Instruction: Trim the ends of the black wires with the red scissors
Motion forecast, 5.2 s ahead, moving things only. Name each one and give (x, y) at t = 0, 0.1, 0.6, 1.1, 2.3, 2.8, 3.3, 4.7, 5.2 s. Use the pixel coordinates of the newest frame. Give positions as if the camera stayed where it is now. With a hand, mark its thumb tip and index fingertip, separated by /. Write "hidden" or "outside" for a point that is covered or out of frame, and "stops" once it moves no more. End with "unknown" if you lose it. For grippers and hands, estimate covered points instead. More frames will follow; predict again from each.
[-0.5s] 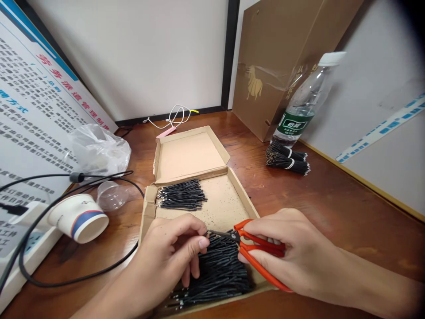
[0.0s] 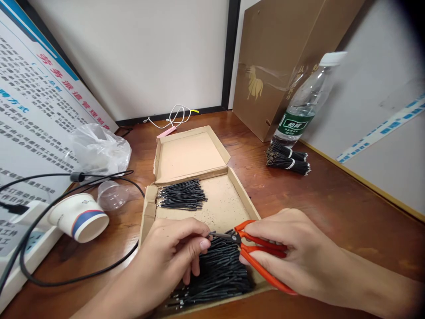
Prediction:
red-handled scissors: (249, 245) (249, 245) (249, 246) (249, 246) (251, 235) (249, 239) (249, 238) (248, 243) (248, 243)
short black wire: (207, 236) (207, 236) (207, 236) (208, 236) (191, 217) (192, 211) hidden hidden hidden
left hand: (206, 239)/(209, 250) (206, 238)/(209, 251) (205, 237)/(210, 250) (206, 235)/(211, 252) (185, 217)/(195, 225) (185, 214)/(191, 219) (198, 241)/(202, 246) (200, 229)/(206, 241) (207, 239)/(204, 251)
right hand: (246, 248)/(275, 261) (247, 246)/(275, 261) (248, 248)/(279, 263) (248, 250)/(276, 263) (249, 234)/(247, 237) (249, 237)/(244, 240) (251, 237)/(248, 243) (245, 243)/(262, 257) (247, 246)/(268, 259)

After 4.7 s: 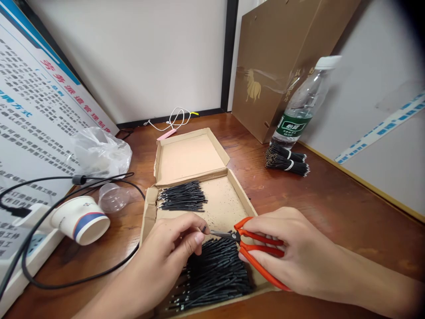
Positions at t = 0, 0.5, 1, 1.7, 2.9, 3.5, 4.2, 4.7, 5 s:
short black wire: (202, 230) (205, 237) (206, 238) (206, 238) (206, 238) (206, 238) (206, 240) (206, 240) (189, 224)
left hand: (200, 231)/(206, 243) (207, 241)/(205, 252) (208, 239)/(207, 255) (208, 239)/(207, 255) (205, 238)/(213, 251) (207, 240)/(206, 251) (207, 243)/(204, 252) (207, 244)/(204, 255) (189, 223)/(195, 228)
right hand: (245, 244)/(263, 258) (247, 247)/(268, 260) (248, 248)/(275, 265) (249, 248)/(271, 265) (250, 244)/(270, 261) (247, 249)/(261, 262) (248, 252)/(274, 268) (247, 248)/(269, 265) (251, 239)/(253, 250)

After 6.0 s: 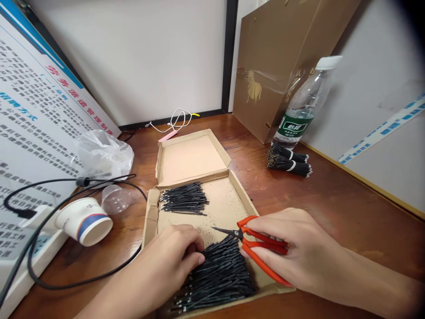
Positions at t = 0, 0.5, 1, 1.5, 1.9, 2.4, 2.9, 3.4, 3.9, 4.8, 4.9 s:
red-handled scissors: (250, 241) (250, 245) (249, 244) (249, 245) stops
left hand: (198, 252)/(201, 258) (200, 238)/(200, 246) (205, 236)/(204, 257) (205, 236)/(206, 258) (207, 237)/(208, 259) (207, 238)/(209, 258) (210, 241)/(209, 256) (211, 241)/(209, 257) (211, 241)/(208, 255) stops
right hand: (254, 239)/(251, 247) (250, 245)/(267, 262) (249, 244)/(268, 261) (249, 245)/(268, 262) (249, 248)/(268, 263) (249, 246)/(269, 263) (249, 247)/(268, 264) (247, 250)/(264, 265) (248, 249)/(266, 262) (248, 251)/(267, 264) (248, 250)/(270, 265)

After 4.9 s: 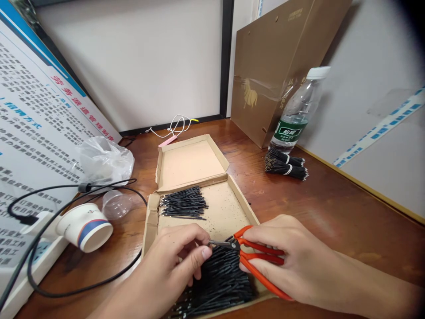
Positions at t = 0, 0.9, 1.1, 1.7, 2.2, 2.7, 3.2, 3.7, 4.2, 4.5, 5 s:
left hand: (210, 246)/(207, 258) (209, 246)/(211, 265) (208, 247)/(210, 266) (206, 244)/(211, 265) (206, 244)/(210, 265) (207, 247)/(211, 268) (208, 247)/(210, 268) (208, 246)/(210, 262) stops
right hand: (247, 254)/(269, 269) (249, 254)/(268, 271) (249, 255)/(265, 272) (248, 249)/(261, 266) (247, 252)/(263, 269) (248, 252)/(260, 269) (248, 251)/(259, 266) (248, 251)/(263, 268) (249, 251)/(267, 268) (250, 251)/(268, 270) (251, 253)/(267, 272)

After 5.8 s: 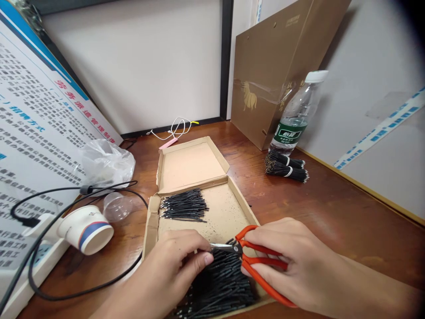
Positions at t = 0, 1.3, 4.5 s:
short black wire: (207, 250) (187, 228) (191, 227)
left hand: (210, 251)/(207, 269) (187, 227)/(185, 235) (185, 224)/(191, 233)
right hand: (253, 255)/(268, 273) (253, 251)/(259, 267) (255, 252)/(259, 267)

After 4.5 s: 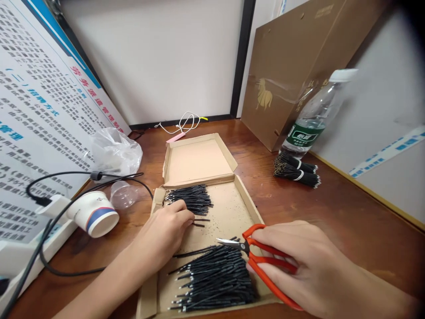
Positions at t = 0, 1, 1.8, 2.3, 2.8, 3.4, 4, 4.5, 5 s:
short black wire: (195, 220) (186, 217) stops
short black wire: hidden hidden (203, 235) (212, 245) stops
left hand: (189, 217)/(194, 226) (197, 257)/(201, 264) (211, 241)/(213, 240) (216, 247)/(216, 270) (219, 246)/(216, 274) (215, 246)/(216, 257) (216, 247)/(219, 261) (214, 244)/(218, 260) (215, 248)/(219, 268)
right hand: (260, 250)/(263, 265) (261, 250)/(262, 262) (259, 252)/(267, 266) (258, 257)/(265, 271) (257, 257)/(264, 269) (254, 260)/(264, 272) (256, 257)/(266, 274) stops

